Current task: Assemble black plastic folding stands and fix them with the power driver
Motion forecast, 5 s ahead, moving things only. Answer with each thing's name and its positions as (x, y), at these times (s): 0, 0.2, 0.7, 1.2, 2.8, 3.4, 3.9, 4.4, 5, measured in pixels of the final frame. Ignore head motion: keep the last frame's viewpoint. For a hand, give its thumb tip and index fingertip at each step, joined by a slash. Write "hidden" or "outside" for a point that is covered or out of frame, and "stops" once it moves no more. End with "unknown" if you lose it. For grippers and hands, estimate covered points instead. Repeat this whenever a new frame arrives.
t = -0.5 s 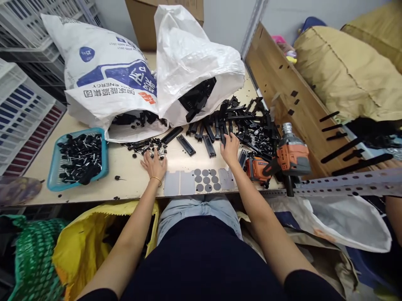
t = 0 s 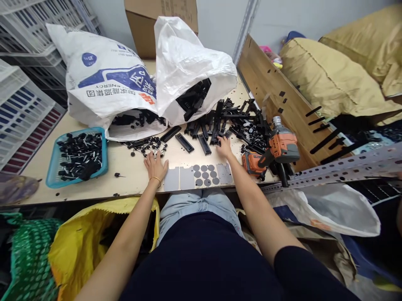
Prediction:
black plastic stand base channel: (205, 145) (205, 145) (205, 145) (205, 145) (205, 145) (205, 145) (205, 145) (205, 145) (187, 139)
black plastic stand base channel: (184, 143) (184, 143) (184, 143) (184, 143) (184, 143) (184, 143) (184, 143) (180, 139) (181, 129)
black plastic stand base channel: (221, 140) (221, 136) (221, 136) (221, 136) (209, 148) (211, 147) (211, 147) (220, 143) (211, 134)
left hand: (167, 160)/(159, 151) (167, 159)/(159, 151) (169, 157)/(161, 148) (169, 158)/(159, 148) (157, 141)/(149, 137) unknown
right hand: (220, 145)/(221, 137) (244, 129)/(247, 128) (239, 128)/(247, 128) (226, 134)/(228, 129) (206, 155)/(206, 149) (205, 155)/(203, 148) (204, 154)/(204, 149) (219, 155)/(216, 154) (212, 141)/(207, 138)

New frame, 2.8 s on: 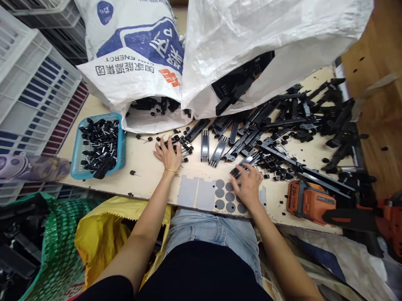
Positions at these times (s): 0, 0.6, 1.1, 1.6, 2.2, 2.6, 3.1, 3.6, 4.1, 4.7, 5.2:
black plastic stand base channel: (218, 151) (218, 151) (218, 151) (218, 151) (212, 153) (222, 166) (239, 187) (244, 189) (243, 186) (243, 185) (239, 188)
black plastic stand base channel: (244, 166) (247, 164) (247, 163) (262, 160) (251, 147) (265, 167) stops
short black plastic support strut: hidden hidden hidden hidden hidden hidden hidden hidden (182, 136) (217, 180) (227, 185)
right hand: (236, 175)/(239, 165) (235, 173)/(235, 162) (235, 172)/(235, 164) (256, 180)/(252, 175) (251, 159)/(245, 152) (265, 152)/(265, 143) (250, 190)/(243, 184) (240, 187)/(248, 175) (240, 185)/(243, 175) (240, 185)/(242, 175) (236, 188)/(237, 178)

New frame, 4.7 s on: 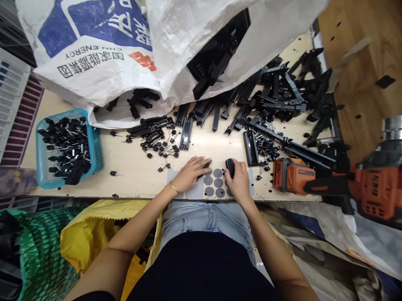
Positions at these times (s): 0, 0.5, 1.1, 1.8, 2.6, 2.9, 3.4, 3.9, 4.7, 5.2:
black plastic stand base channel: (231, 169) (226, 172) (224, 173) (222, 173) (221, 174) (222, 173) (221, 173) (216, 174) (212, 175) (215, 172)
short black plastic support strut: (203, 167) (214, 171) (216, 171) (215, 168) (212, 169) (216, 168) (216, 169) hidden hidden hidden
long black forked stand arm: hidden hidden hidden hidden hidden hidden hidden hidden (263, 129) (306, 103)
left hand: (201, 173)/(213, 172) (216, 172)/(217, 164) (218, 172)/(217, 167) (218, 170)/(218, 165) (215, 168)/(217, 161) (220, 166)/(224, 160) (218, 166)/(223, 160) (207, 165)/(209, 156) (212, 176)/(216, 171) (213, 174)/(215, 169)
right hand: (227, 170)/(229, 159) (224, 173)/(224, 163) (222, 177)/(220, 163) (222, 176)/(220, 163) (221, 177)/(220, 161) (222, 177)/(221, 159) (222, 177)/(222, 158) (238, 159)/(236, 149) (266, 136)/(268, 133) (313, 95)/(315, 95)

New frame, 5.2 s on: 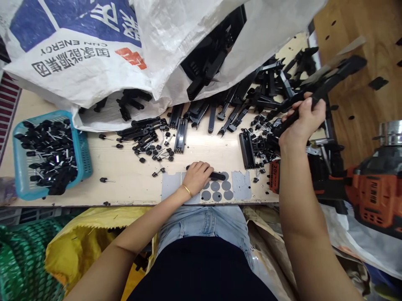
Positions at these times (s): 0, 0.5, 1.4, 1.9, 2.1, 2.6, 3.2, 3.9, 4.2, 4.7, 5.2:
black plastic stand base channel: (211, 175) (211, 168) (201, 162) (217, 183) (212, 177) (215, 182) (218, 186) (218, 185) (216, 179) (206, 173) (209, 173)
short black plastic support strut: hidden hidden (203, 187) (217, 214) (216, 209) (216, 212) (219, 215) (216, 213) hidden hidden hidden
long black forked stand arm: (305, 105) (247, 127) (220, 151) (237, 148) (250, 153) (234, 156) (236, 164) (236, 164) (237, 168) (234, 176) (236, 173)
left hand: (209, 176)/(211, 171) (207, 172)/(207, 168) (202, 165)/(202, 155) (215, 187)/(217, 175) (215, 184)/(215, 172) (211, 187)/(212, 174) (214, 192)/(216, 179) (210, 191)/(215, 180) (210, 183)/(213, 176) (205, 177)/(211, 167) (208, 178)/(210, 169)
right hand: (312, 96)/(314, 96) (239, 129)/(235, 133) (215, 163)/(224, 163) (230, 151)/(228, 155) (237, 152)/(233, 157) (227, 160)/(225, 165) (229, 161)/(220, 174) (229, 164)/(220, 174) (230, 166)/(224, 171) (218, 183)/(220, 172) (216, 181)/(214, 170)

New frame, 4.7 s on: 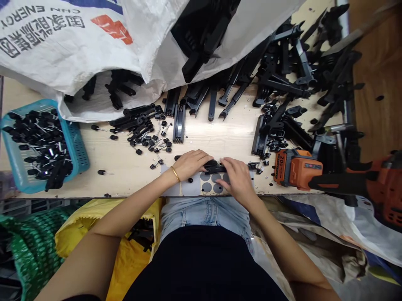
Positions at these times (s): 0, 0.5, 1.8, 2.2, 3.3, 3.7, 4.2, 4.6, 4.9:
black plastic stand base channel: (207, 165) (210, 165) (198, 160) (198, 160) (197, 162) (199, 159) stops
left hand: (206, 169)/(212, 159) (209, 169)/(211, 160) (169, 145)/(168, 137) (168, 149)/(169, 141) (177, 160)/(177, 155) (179, 160)/(179, 157) (179, 159)/(179, 156) (182, 160)/(181, 156) (176, 168)/(185, 153)
right hand: (220, 176)/(221, 164) (217, 173)/(215, 162) (262, 169)/(258, 164) (267, 168)/(266, 163) (215, 164)/(211, 160) (216, 172)/(214, 158) (218, 169)/(212, 159) (220, 166)/(213, 155) (217, 171)/(213, 157)

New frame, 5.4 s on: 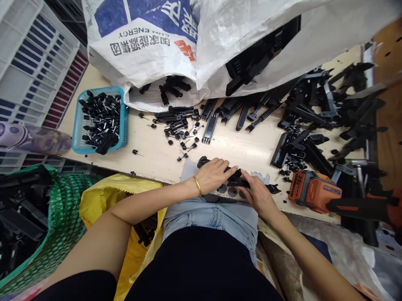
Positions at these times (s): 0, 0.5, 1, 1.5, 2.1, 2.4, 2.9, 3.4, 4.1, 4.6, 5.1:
black plastic stand base channel: (229, 173) (232, 208) (237, 166) (238, 136) stops
long black forked stand arm: (256, 184) (250, 214) (255, 175) (252, 139) (244, 134) stops
black plastic stand base channel: hidden hidden hidden (273, 120) (250, 169) (245, 175) (241, 170) (237, 173) stops
short black plastic support strut: hidden hidden hidden hidden hidden hidden (170, 116) (225, 168) (230, 166) stops
left hand: (226, 174)/(236, 166) (241, 225)/(250, 196) (250, 174)/(261, 164) (251, 149)/(258, 133) (192, 139)/(194, 140) (189, 148)/(192, 145) (182, 122)/(182, 117) (225, 170)/(226, 166) (231, 167)/(231, 163) (232, 167)/(234, 162) (232, 168)/(236, 162)
right hand: (239, 187)/(240, 171) (251, 225)/(250, 230) (246, 128)/(246, 134) (277, 122)/(281, 130) (252, 178)/(254, 178) (247, 181)/(251, 174) (238, 171)/(241, 167) (237, 176)/(237, 165) stops

